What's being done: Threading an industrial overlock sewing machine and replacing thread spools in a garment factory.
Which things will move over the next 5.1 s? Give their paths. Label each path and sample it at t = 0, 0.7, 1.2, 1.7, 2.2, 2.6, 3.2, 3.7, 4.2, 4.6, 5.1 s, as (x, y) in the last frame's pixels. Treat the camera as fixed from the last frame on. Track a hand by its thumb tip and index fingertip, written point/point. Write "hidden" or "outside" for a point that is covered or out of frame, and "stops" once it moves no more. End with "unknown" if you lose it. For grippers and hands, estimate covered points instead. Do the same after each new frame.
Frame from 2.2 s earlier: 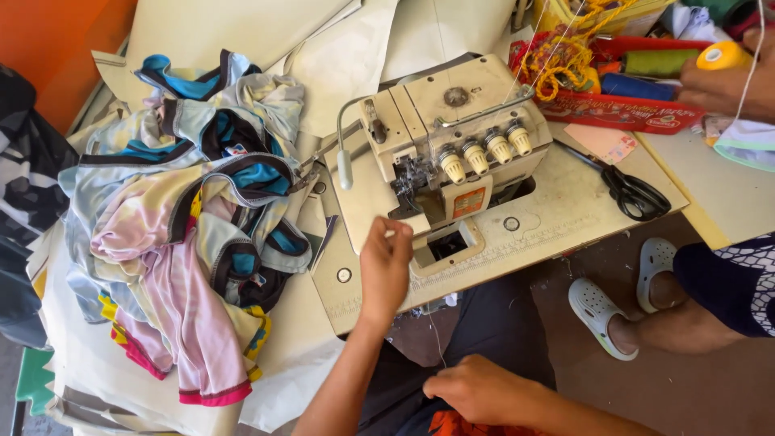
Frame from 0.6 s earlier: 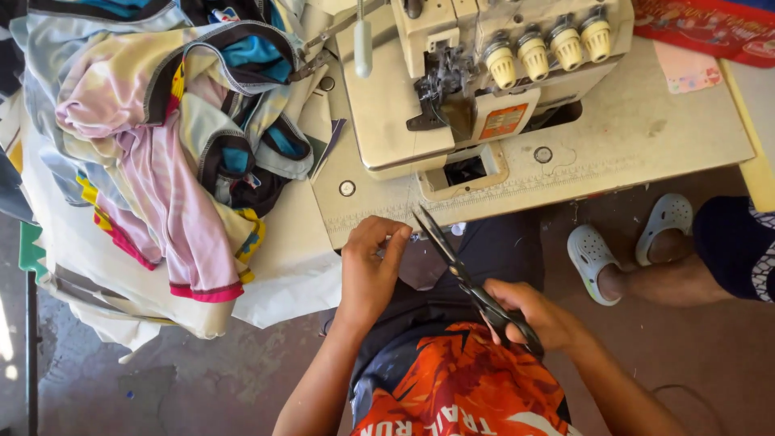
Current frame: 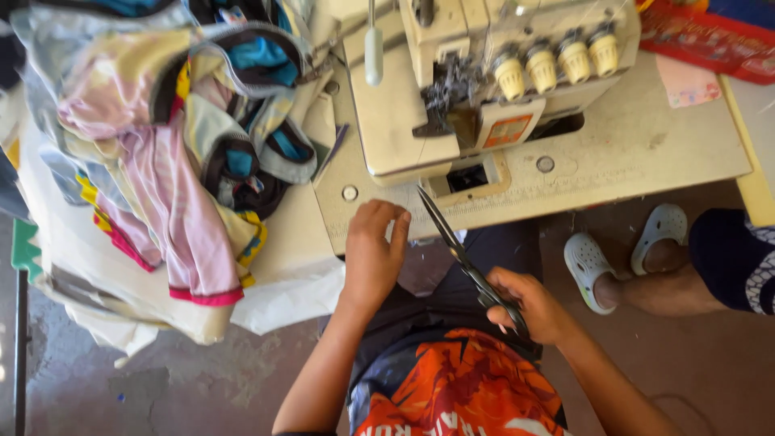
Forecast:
black-handled scissors: (480, 282) (652, 155) (647, 121) stops
left hand: (406, 213)/(406, 218) outside outside outside (294, 124)/(302, 112) (416, 186)/(434, 174) (436, 176)/(434, 183) (457, 180)/(463, 142) (489, 183)/(511, 163) (500, 154)/(502, 152) (488, 312)/(484, 319)
right hand: (487, 318)/(488, 305) (655, 194)/(668, 169) (660, 146)/(662, 132) (657, 147)/(663, 130) (563, 164)/(562, 149) (463, 150)/(461, 157) (458, 148)/(449, 139) (490, 152)/(487, 151) (491, 176)/(482, 183) (549, 167)/(538, 185) (678, 145)/(673, 122)

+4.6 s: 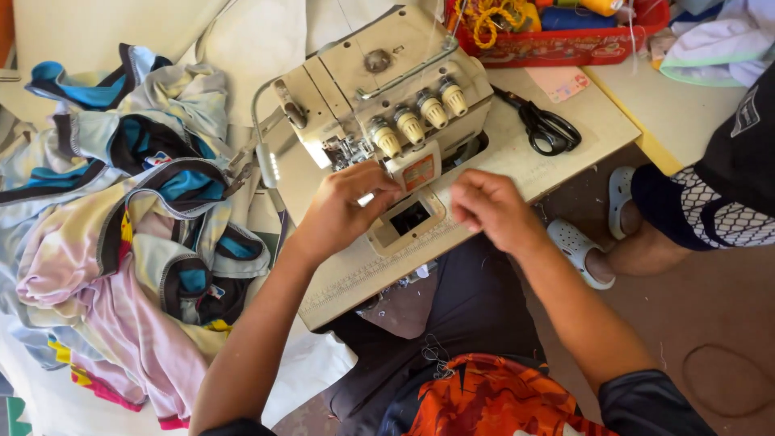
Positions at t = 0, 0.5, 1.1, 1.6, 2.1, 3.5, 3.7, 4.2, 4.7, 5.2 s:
black-handled scissors: (539, 122) (536, 121) (537, 266) (427, 345) (428, 328) (558, 198) (565, 173) (537, 128) (533, 124) (540, 130)
left hand: (402, 196)/(403, 194) (445, 336)/(445, 343) (362, 255)/(365, 257) (369, 266)/(371, 266) (372, 266)/(373, 266) (276, 256)/(276, 254) (99, 251)/(102, 255) (347, 180)/(352, 193) stops
right hand: (456, 189)/(454, 206) (565, 131)/(557, 113) (548, 308)/(536, 311) (454, 385)/(437, 379) (432, 367)/(438, 361) (572, 234)/(568, 224) (584, 204)/(585, 181) (552, 144)/(554, 129) (544, 137)/(548, 133) (481, 181)/(484, 182)

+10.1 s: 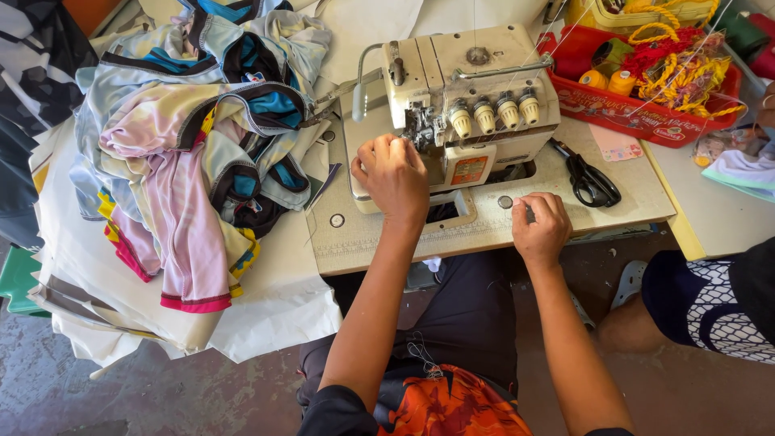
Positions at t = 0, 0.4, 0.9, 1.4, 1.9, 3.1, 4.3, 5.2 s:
left hand: (405, 147)/(406, 150) (405, 148)/(406, 149) (410, 152)/(403, 154) (393, 144)/(397, 143) (382, 143)/(401, 139) (389, 146)/(407, 140) (405, 146)/(401, 150) (389, 143)/(385, 152)

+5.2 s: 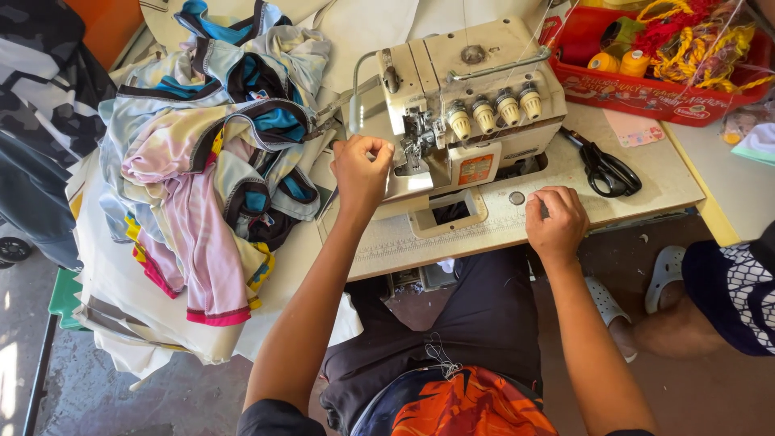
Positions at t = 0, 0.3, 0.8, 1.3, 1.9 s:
left hand: (393, 149)/(390, 159) (421, 226)/(429, 230) (446, 281)/(443, 282) (484, 269)/(475, 277) (524, 325)/(516, 309)
right hand: (535, 195)/(535, 201) (535, 197)/(536, 202) (534, 194)/(538, 205) (543, 188)/(543, 192) outside

